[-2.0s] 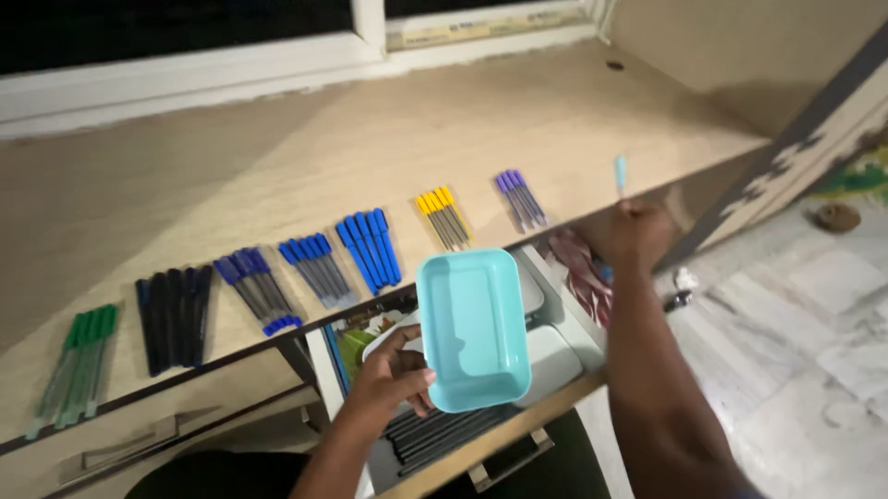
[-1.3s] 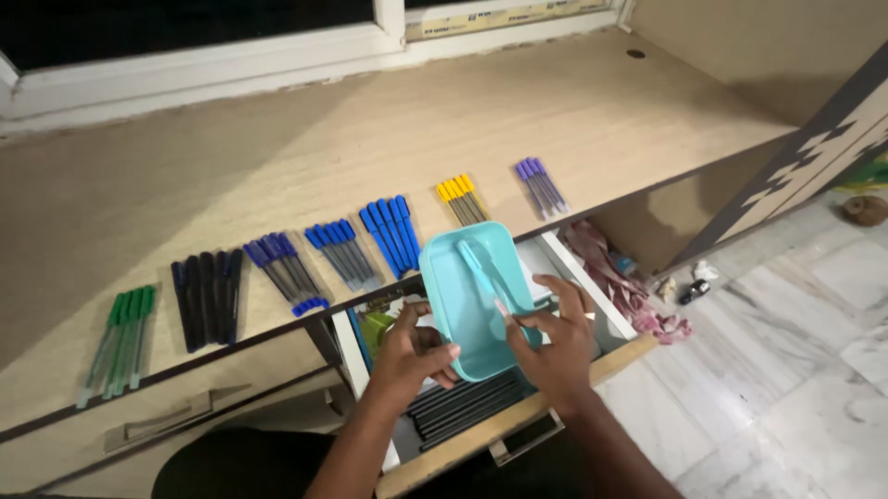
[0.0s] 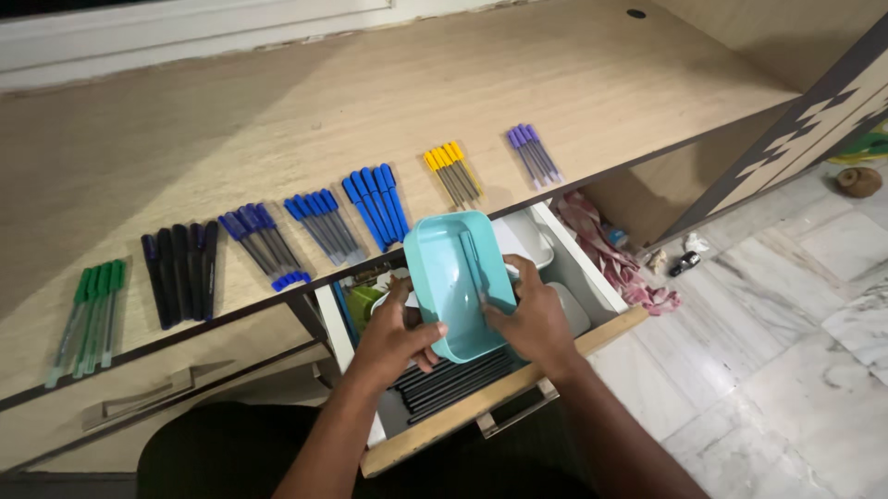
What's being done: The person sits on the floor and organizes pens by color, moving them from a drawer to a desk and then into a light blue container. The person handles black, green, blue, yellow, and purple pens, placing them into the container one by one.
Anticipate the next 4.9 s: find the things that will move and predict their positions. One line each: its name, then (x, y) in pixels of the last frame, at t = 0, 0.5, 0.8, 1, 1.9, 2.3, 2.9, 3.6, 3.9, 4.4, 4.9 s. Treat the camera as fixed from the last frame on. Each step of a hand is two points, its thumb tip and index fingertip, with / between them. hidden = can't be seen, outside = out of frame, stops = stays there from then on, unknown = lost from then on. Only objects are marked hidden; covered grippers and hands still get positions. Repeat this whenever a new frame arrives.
light blue plastic container: (461, 286) (453, 281) (437, 267) (439, 270) (452, 280) (451, 280) (456, 282) (464, 289) (462, 290) (451, 286) (440, 290)
light blue and pink pen: (476, 272) (472, 279) (468, 264) (467, 266) (475, 277) (472, 279) (479, 268) (486, 272) (485, 273) (475, 278) (463, 285)
purple-capped pen: (544, 152) (544, 152) (544, 152) (544, 152) (558, 150) (594, 164) (466, 264) (479, 276) (479, 276) (469, 281) (456, 288)
left hand: (443, 327)/(420, 278) (433, 309)/(415, 271) (409, 300)/(413, 271) (409, 302)/(412, 270) (421, 309)/(411, 271) (424, 307)/(407, 272) (436, 313)/(423, 270) (445, 325)/(431, 271) (445, 325)/(433, 274) (428, 317)/(412, 273) (414, 321)/(398, 280)
right hand: (484, 306)/(503, 254) (481, 299)/(500, 265) (527, 279)/(514, 282) (576, 253)/(547, 254) (576, 180)/(574, 177) (589, 186)/(611, 188) (489, 304)/(495, 296) (483, 315)/(489, 308) (478, 310)/(492, 305) (492, 299)/(501, 280) (498, 197)/(478, 171)

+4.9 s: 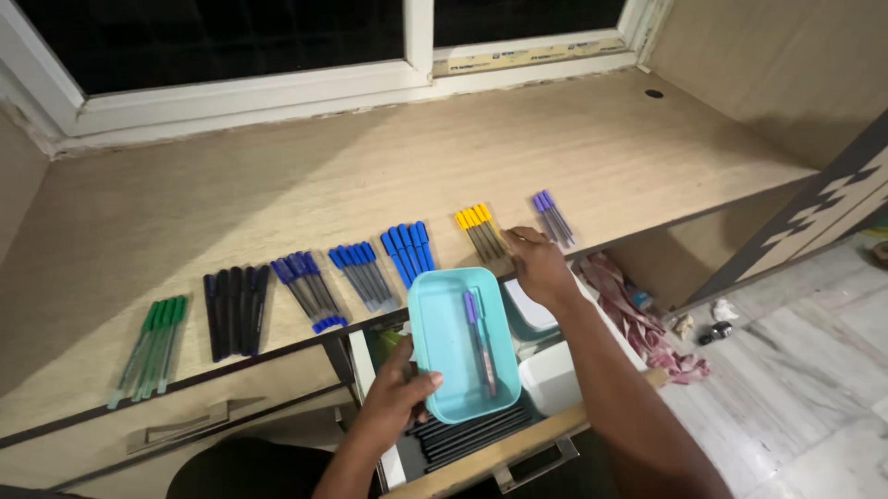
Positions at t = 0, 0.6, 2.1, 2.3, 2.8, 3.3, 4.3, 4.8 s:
light blue plastic container: (463, 344) (453, 337) (448, 332) (450, 334) (454, 335) (455, 338) (465, 353) (449, 359)
light blue and pink pen: (486, 340) (476, 331) (467, 317) (469, 319) (476, 317) (474, 322) (489, 355) (485, 366)
purple-capped pen: (480, 342) (466, 335) (459, 321) (462, 323) (470, 321) (469, 327) (480, 358) (467, 363)
yellow-capped pen: (495, 231) (510, 240) (454, 325) (456, 327) (462, 323) (462, 335) (472, 361) (453, 363)
left hand: (439, 373)/(424, 332) (427, 373)/(414, 327) (439, 375)/(418, 328) (440, 378)/(417, 330) (438, 385)/(416, 326) (442, 389)/(415, 322) (428, 387)/(421, 332) (397, 386)/(414, 326)
right hand: (519, 258)/(501, 234) (522, 261)/(520, 252) (472, 361)/(479, 339) (473, 362)/(481, 337) (479, 357)/(503, 305) (477, 351)/(484, 314) (534, 311)/(506, 319) (442, 257)/(442, 248)

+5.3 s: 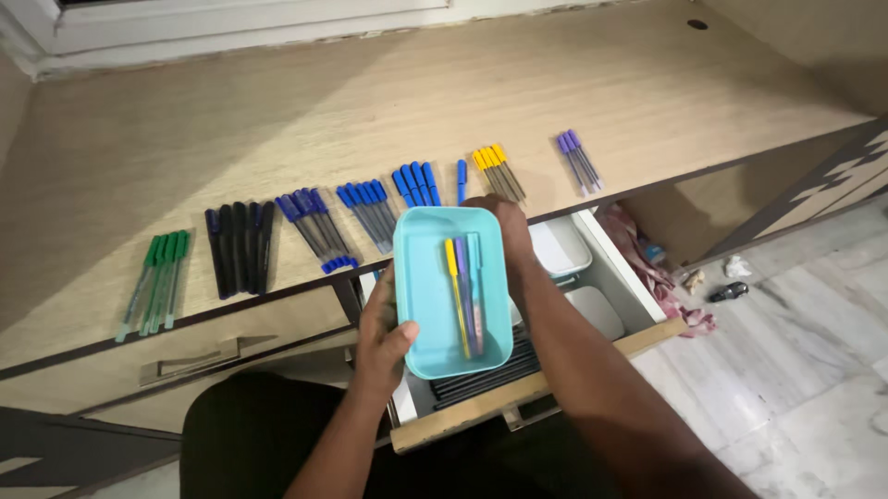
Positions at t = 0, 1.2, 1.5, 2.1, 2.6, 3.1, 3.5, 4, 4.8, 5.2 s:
light blue plastic container: (452, 291) (432, 274) (436, 277) (448, 284) (448, 286) (451, 285) (449, 282) (248, 258) (275, 276) (279, 271)
light blue and pink pen: (477, 291) (453, 265) (460, 266) (473, 266) (473, 263) (475, 263) (477, 277) (291, 238) (314, 252) (319, 247)
purple-capped pen: (468, 294) hidden hidden hidden hidden (471, 272) (471, 280) (282, 243) (304, 260) (310, 255)
yellow-capped pen: (458, 297) (446, 275) (452, 272) (453, 286) (452, 286) (453, 288) (456, 286) (263, 261) (285, 276) (289, 272)
solid blue pen: (461, 190) (452, 279) (443, 271) (463, 276) (462, 289) (465, 287) (464, 285) (274, 252) (294, 272) (298, 268)
left hand: (417, 327)/(409, 256) (417, 308)/(389, 251) (423, 311)/(396, 251) (439, 322)/(402, 251) (433, 322)/(404, 251) (434, 324)/(405, 252) (427, 319)/(400, 251) (248, 315)/(200, 272) (266, 332)/(223, 279) (273, 327)/(229, 276)
right hand: (460, 227)/(466, 228) (474, 317)/(486, 311) (464, 314)/(478, 311) (455, 318)/(479, 318) (469, 294)/(469, 286) (459, 299)/(474, 293) (486, 271)/(493, 265) (425, 239)/(420, 227) (416, 256)/(424, 246) (422, 259)/(426, 252)

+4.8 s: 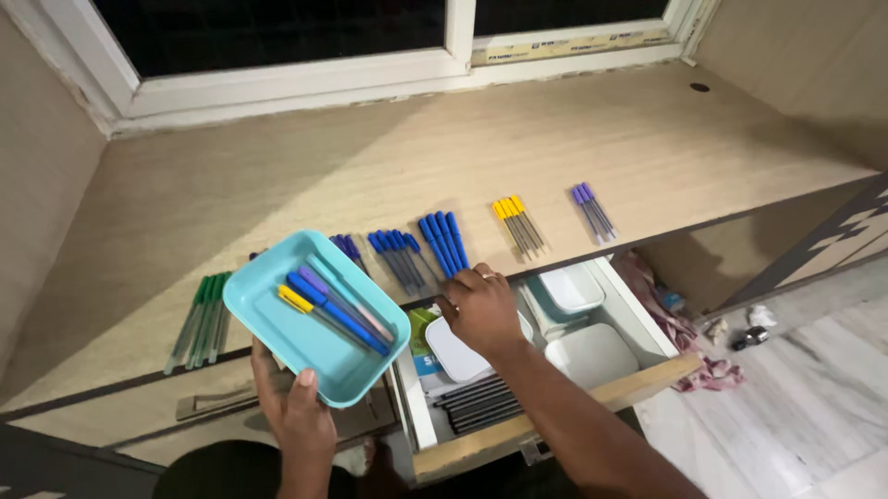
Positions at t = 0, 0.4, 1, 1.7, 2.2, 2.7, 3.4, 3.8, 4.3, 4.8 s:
light blue plastic container: (316, 317) (319, 313) (360, 315) (385, 333) (390, 324) (443, 345) (451, 346) (263, 313) (253, 320) (282, 322)
light blue and pink pen: (351, 297) (355, 293) (384, 303) (409, 334) hidden hidden hidden (303, 295) (288, 301) (313, 301)
purple-capped pen: (343, 304) (347, 299) (378, 307) (403, 336) hidden hidden hidden hidden (281, 306) (308, 306)
yellow-capped pen: (325, 317) (327, 315) (357, 318) (389, 342) (395, 327) (442, 334) (451, 332) (284, 312) (271, 319) (298, 319)
solid blue pen: (337, 312) (340, 309) (371, 313) (398, 339) (406, 329) (451, 329) (460, 327) (291, 305) (278, 312) (305, 313)
blue-capped gray pen: (425, 265) (425, 269) (424, 272) (434, 293) (405, 317) (425, 336) (436, 339) (262, 318) (238, 324) (270, 324)
navy-capped pen with blue end: (354, 251) (354, 251) (354, 251) (354, 251) (354, 251) (354, 251) (354, 251) (354, 251) (345, 277) (355, 291)
left hand: (308, 368)/(270, 320) (313, 363)/(274, 318) (353, 361)/(304, 306) (365, 360)/(337, 313) (388, 358)/(341, 308) (439, 391)/(391, 321) (444, 388)/(401, 321) (254, 353)/(220, 317) (246, 361)/(202, 325) (271, 361)/(225, 329)
right hand: (440, 303)/(447, 294) (446, 305)/(449, 299) (449, 305)/(455, 306) (449, 315)/(455, 310) (447, 366)/(446, 348) (452, 382)/(451, 373) (462, 373)/(465, 360) (404, 326)/(400, 299) (370, 326)/(393, 316) (395, 299)/(401, 298)

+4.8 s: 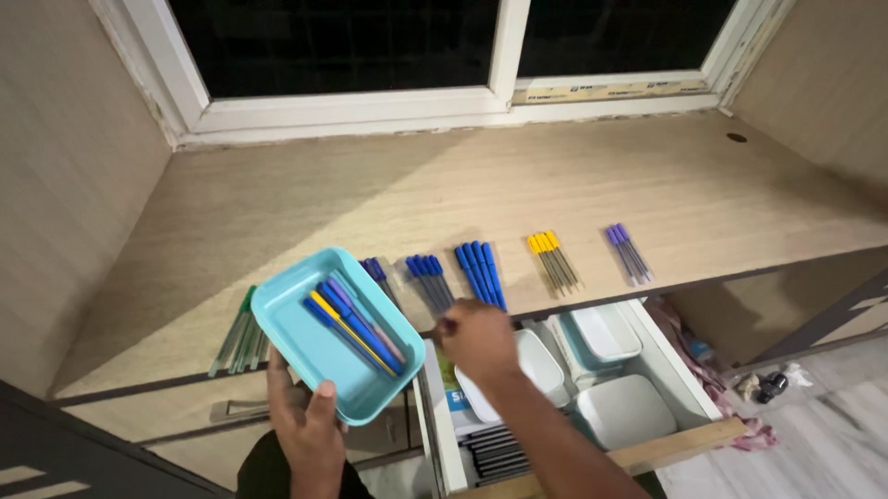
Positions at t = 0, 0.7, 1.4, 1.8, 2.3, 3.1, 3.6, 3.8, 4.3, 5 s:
light blue plastic container: (337, 334) (429, 335) (468, 364) (479, 361) (375, 338) (228, 342) (238, 345) (273, 349) (387, 350) (438, 359)
light blue and pink pen: (368, 316) (446, 321) hidden hidden hidden (259, 325) (270, 329) (298, 333) (402, 330) (455, 334)
purple-capped pen: (362, 320) hidden hidden hidden hidden (251, 331) (263, 334) (292, 338) hidden hidden
yellow-capped pen: (352, 333) (414, 344) (471, 354) (483, 352) (384, 337) (245, 343) (253, 346) (285, 349) (350, 347) (440, 344)
solid blue pen: (359, 327) (440, 328) (479, 349) (490, 348) (396, 333) (252, 337) (262, 339) (294, 344) (395, 339) (448, 340)
blue-capped gray pen: (344, 335) (407, 347) (465, 357) (476, 358) (393, 354) (239, 347) (247, 350) (278, 354) hidden hidden
navy-capped pen with blue end: (417, 311) (439, 342) (456, 359) (469, 355) (371, 343) (229, 352) (239, 355) (271, 358) hidden hidden
black pen: (362, 305) (362, 305) (362, 305) (362, 305) (342, 307) (319, 309) (334, 308) (367, 298) (390, 351) (436, 354)
left hand: (329, 371)/(283, 336) (432, 374)/(376, 323) (468, 403)/(420, 339) (471, 393)/(428, 340) (371, 373)/(335, 332) (213, 382)/(171, 343) (223, 386)/(186, 348) (262, 386)/(212, 347) (395, 388)/(331, 332) (441, 404)/(385, 337)
right hand: (440, 320)/(446, 320) (476, 394)/(489, 394) (479, 415)/(492, 413) (491, 410)/(512, 409) (458, 367)/(474, 366) (340, 348)/(352, 341) (353, 337)/(376, 338) (405, 343)/(419, 349) (432, 397)/(435, 403) (458, 412)/(455, 412)

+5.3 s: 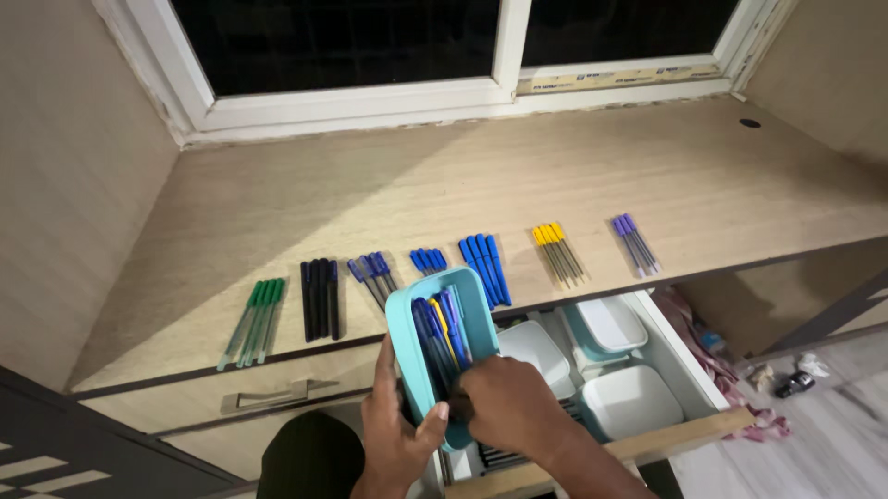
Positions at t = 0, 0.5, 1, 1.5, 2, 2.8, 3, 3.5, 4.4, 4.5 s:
light blue plastic container: (444, 355) (439, 353) (438, 351) (409, 353) (105, 380) (95, 405) (128, 418) (154, 410) (402, 368) (417, 373)
light blue and pink pen: (461, 327) (461, 325) (457, 322) (429, 324) (159, 345) (142, 384) (166, 406) (191, 399) (423, 346) (437, 348)
purple-capped pen: hidden hidden hidden hidden (151, 352) (132, 390) (159, 412) (184, 405) hidden hidden
yellow-capped pen: (447, 338) (443, 335) (442, 335) (414, 336) (137, 367) (113, 405) (143, 421) (169, 412) (408, 356) (423, 358)
solid blue pen: (455, 334) (451, 331) (450, 329) (422, 330) (150, 360) (129, 397) (156, 418) (181, 409) (416, 353) (431, 355)
blue-capped gray pen: hidden hidden hidden hidden (125, 376) (102, 411) (133, 427) (158, 418) (400, 361) (416, 363)
navy-capped pen with blue end: hidden hidden hidden hidden (111, 383) (90, 421) (121, 429) (147, 419) hidden hidden
black pen: (431, 349) (426, 348) (426, 348) (402, 360) (111, 396) (76, 431) (107, 443) (133, 432) (388, 369) (405, 373)
green-capped pen: (271, 320) (271, 320) (271, 320) (271, 320) (271, 320) (271, 320) (257, 327) (291, 336) (402, 388) (416, 390)
left hand: (443, 397)/(391, 331) (431, 395)/(386, 332) (429, 393)/(386, 330) (402, 392)/(359, 337) (104, 433)/(54, 398) (77, 446)/(31, 411) (96, 453)/(58, 411) (117, 447)/(86, 407) (396, 411)/(350, 347) (409, 417)/(364, 349)
right hand: (465, 409)/(471, 406) (453, 403)/(464, 397) (446, 394)/(464, 389) (425, 376)/(439, 370) (320, 389)/(326, 367) (259, 358)/(258, 378) (260, 360)/(261, 377) (295, 384)/(299, 401) (437, 440)/(440, 434) (443, 444)/(449, 437)

